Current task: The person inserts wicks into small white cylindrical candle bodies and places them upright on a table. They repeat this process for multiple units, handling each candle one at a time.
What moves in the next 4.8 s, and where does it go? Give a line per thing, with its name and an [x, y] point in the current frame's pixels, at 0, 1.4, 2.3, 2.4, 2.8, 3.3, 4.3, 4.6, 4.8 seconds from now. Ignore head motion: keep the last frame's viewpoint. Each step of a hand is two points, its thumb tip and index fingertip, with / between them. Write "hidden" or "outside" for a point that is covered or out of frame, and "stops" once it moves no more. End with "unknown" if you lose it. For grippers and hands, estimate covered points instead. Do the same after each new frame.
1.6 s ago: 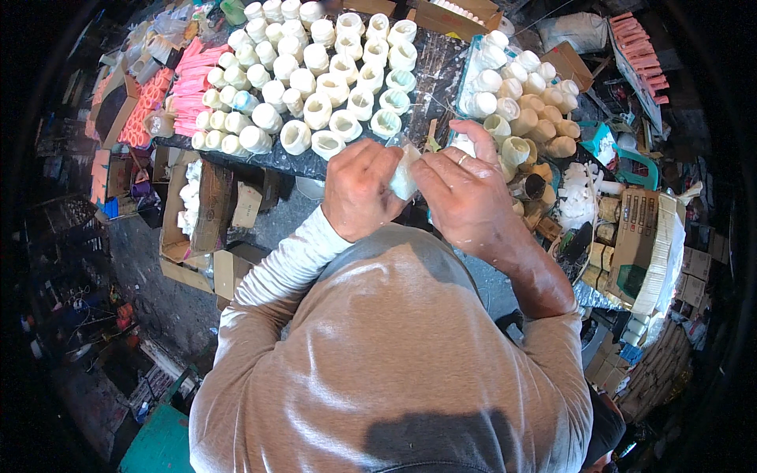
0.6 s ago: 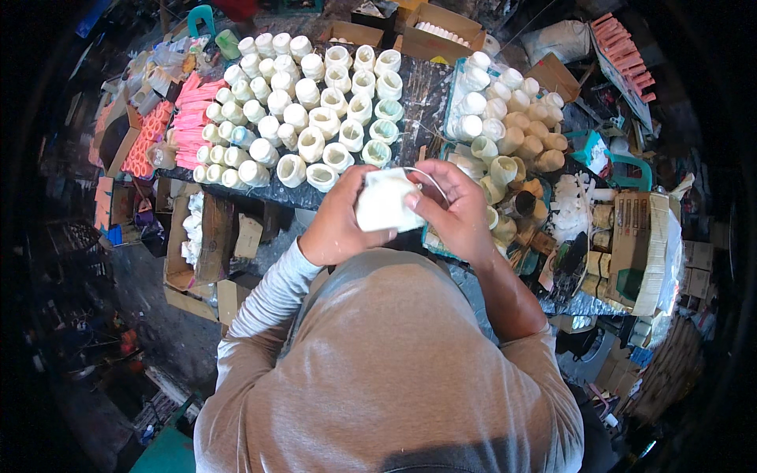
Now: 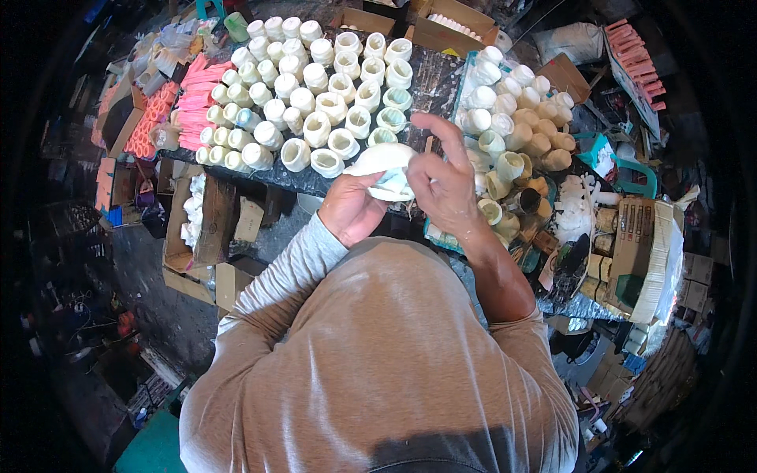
white cylindrical candle body: [384, 170] [363, 149] [377, 152] [379, 152] [392, 169] [385, 172] [387, 180] [365, 186] [354, 188]
white string wick: hidden hidden hidden hidden [386, 144] [360, 151] [391, 186] [369, 194] [357, 196]
left hand: [380, 165]/[392, 146] [380, 157]/[386, 139] [392, 164]/[394, 146] [395, 167]/[389, 143] [411, 203]/[366, 126] [411, 184]/[349, 123] [361, 169]/[385, 173] [357, 192]/[366, 190] [355, 197]/[357, 188]
right hand: [410, 166]/[413, 160] [394, 160]/[393, 156] [401, 170]/[405, 157] [402, 172]/[407, 156] [417, 196]/[421, 167] [436, 215]/[427, 198] [386, 213]/[399, 164] [381, 213]/[384, 184] [383, 202]/[380, 182]

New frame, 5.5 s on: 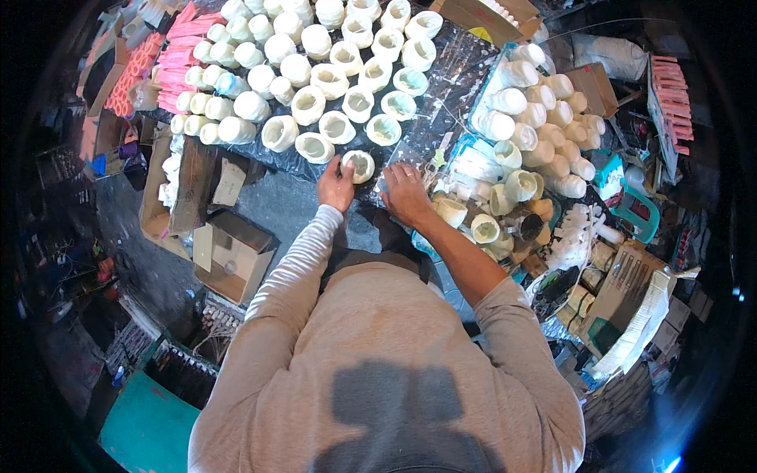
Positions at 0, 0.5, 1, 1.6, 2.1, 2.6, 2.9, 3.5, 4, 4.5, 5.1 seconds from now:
white cylindrical candle body: [507, 154] [507, 154] [511, 169] [399, 210] [396, 214] [390, 229] [418, 220] [441, 277] [466, 268] [445, 228] [448, 223]
long curved white wick: hidden hidden hidden hidden hidden hidden [532, 189] [504, 208] [521, 205] [501, 220] [517, 231]
thin metal wick needle: [382, 189] [399, 170] hidden hidden hidden hidden hidden hidden [478, 230] [474, 227] [469, 223]
left hand: [349, 165]/[341, 157] [347, 159]/[350, 153] [367, 221]/[359, 206] [396, 233]/[396, 203] [394, 235]/[387, 206] [376, 229]/[389, 205] [404, 186]/[420, 195] [466, 226]/[463, 231] [477, 222]/[473, 220] [455, 181]/[439, 180] [453, 240]/[449, 192]
right hand: [382, 195]/[383, 170] [417, 170]/[425, 159] [504, 180]/[506, 175] [448, 197]/[450, 200] [459, 176]/[466, 170] [469, 168]/[467, 167] [523, 187]/[523, 184] [530, 211]/[530, 209] [491, 220]/[484, 213] [477, 217]/[473, 214] [484, 225]/[481, 219]

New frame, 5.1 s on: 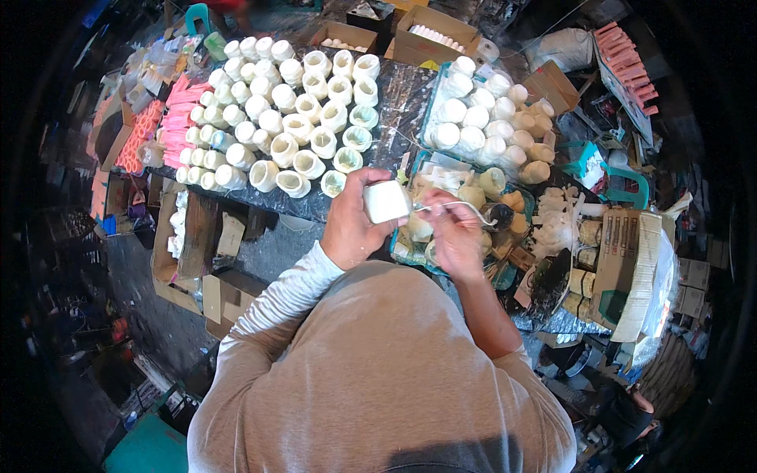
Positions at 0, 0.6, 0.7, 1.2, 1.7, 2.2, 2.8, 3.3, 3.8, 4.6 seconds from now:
white cylindrical candle body: [387, 201] [376, 224] [375, 224] [376, 222] [355, 233] [343, 262] [376, 234] [381, 236] [370, 249] [377, 244]
long curved white wick: [464, 205] [458, 247] [455, 248] [446, 255] [466, 194] hidden hidden hidden hidden hidden
straight white wick: hidden hidden hidden hidden hidden hidden [418, 169] [447, 183] [424, 196] [420, 183]
thin metal wick needle: [418, 208] [396, 227] [394, 227] hidden hidden hidden [388, 203] [398, 212] [382, 219] [393, 215]
left hand: [401, 220]/[386, 180] [372, 230]/[377, 206] [371, 228]/[377, 206] [380, 231]/[378, 202] [372, 240]/[355, 204] [358, 264]/[342, 239] [389, 217]/[388, 201] [391, 223]/[391, 215] [377, 229]/[377, 222] [386, 224]/[384, 216]
right hand: [432, 206]/[428, 203] [405, 228]/[403, 220] [401, 228]/[400, 219] [396, 226]/[396, 219] [449, 196]/[445, 193] [408, 143]/[410, 145] [435, 144]/[430, 148] [440, 187]/[432, 181] [478, 167]/[465, 162] [398, 211]/[397, 214]

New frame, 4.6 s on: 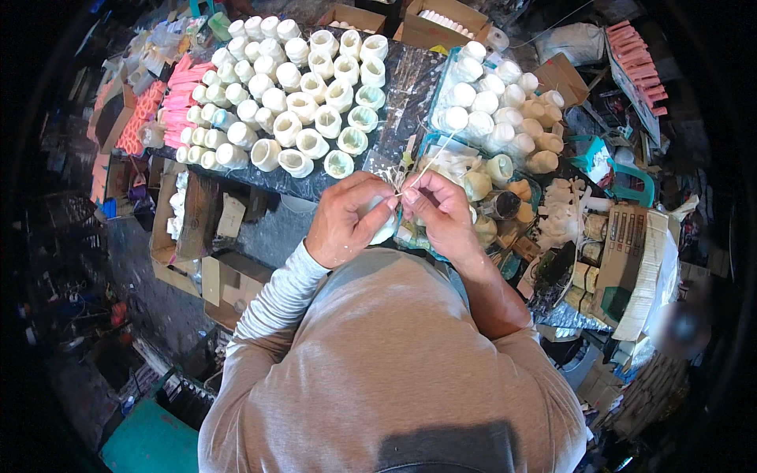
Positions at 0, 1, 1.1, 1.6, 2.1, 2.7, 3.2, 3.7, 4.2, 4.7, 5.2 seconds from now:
white cylindrical candle body: [381, 225] [356, 233] [349, 235] [355, 244] [351, 252] [348, 258] [350, 266] [359, 253] [378, 215] [366, 193] [358, 185]
straight white wick: [428, 163] [408, 176] [417, 185] [393, 195] [370, 243] hidden hidden hidden hidden hidden hidden
thin metal wick needle: [399, 195] hidden hidden hidden [362, 244] hidden hidden hidden hidden hidden hidden
left hand: [392, 204]/[389, 196] [367, 230]/[351, 193] [362, 234]/[346, 194] [359, 228]/[361, 204] [366, 250]/[367, 241] [351, 234]/[353, 234] [351, 242]/[351, 239] [362, 229]/[360, 223] [390, 186]/[391, 187] [372, 159]/[374, 167] [365, 149]/[365, 154]
right hand: [404, 191]/[403, 195] [421, 198]/[418, 187] [425, 203]/[422, 191] [398, 223]/[398, 209] [378, 241]/[375, 227] [442, 164]/[441, 157] [378, 209]/[378, 202] [382, 209]/[382, 205] [395, 189]/[396, 187] [407, 184]/[399, 169] [429, 178]/[425, 169]

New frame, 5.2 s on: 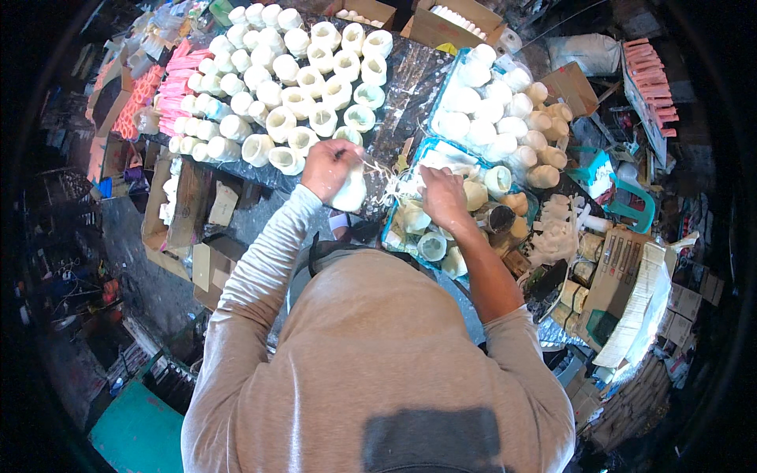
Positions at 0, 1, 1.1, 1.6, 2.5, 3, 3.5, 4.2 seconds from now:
white cylindrical candle body: [348, 189] [373, 237] [368, 236] [357, 237] [347, 228] [346, 228] [348, 229] [352, 234]
white string wick: hidden [404, 189] [407, 184] [398, 187] [367, 236] hidden hidden hidden
thin metal wick needle: hidden [393, 199] [394, 200] [385, 202] [362, 235] hidden hidden hidden
left hand: [358, 153]/[358, 158] [397, 204]/[391, 202] [383, 190]/[385, 192] [360, 234]/[352, 207] [336, 235]/[343, 212] [341, 235]/[342, 210] [340, 235]/[340, 209] [349, 239]/[343, 212]
right hand: [422, 186]/[419, 176] [407, 177]/[396, 164] [419, 171]/[406, 159] [402, 199]/[397, 189] [389, 251]/[377, 233] [376, 246]/[368, 233] stops

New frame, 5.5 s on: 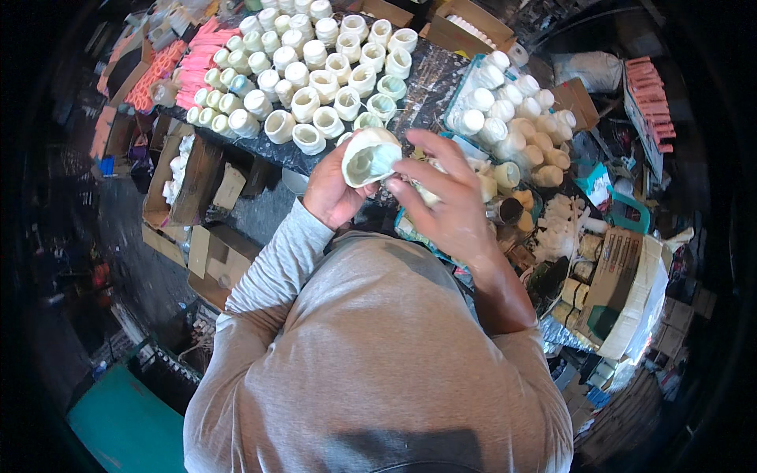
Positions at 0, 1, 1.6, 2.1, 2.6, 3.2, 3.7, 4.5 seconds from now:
white cylindrical candle body: [371, 157] [376, 164] [373, 168] [372, 162] [414, 189] [420, 194] [400, 200] [348, 188]
white string wick: hidden hidden hidden hidden [374, 156] [401, 165] [429, 208] [354, 193]
left hand: [353, 131]/[380, 133] [366, 162]/[381, 147] [359, 165]/[376, 147] [376, 175]/[379, 151] [392, 191]/[359, 133] [406, 190]/[378, 137] [381, 192]/[384, 186] [342, 199]/[338, 187]
right hand: [406, 178]/[407, 157] [395, 175]/[386, 161] [393, 176]/[390, 164] [394, 178]/[394, 161] [407, 199]/[417, 158] [449, 225]/[430, 202] [429, 222]/[425, 197] [343, 201]/[352, 166]

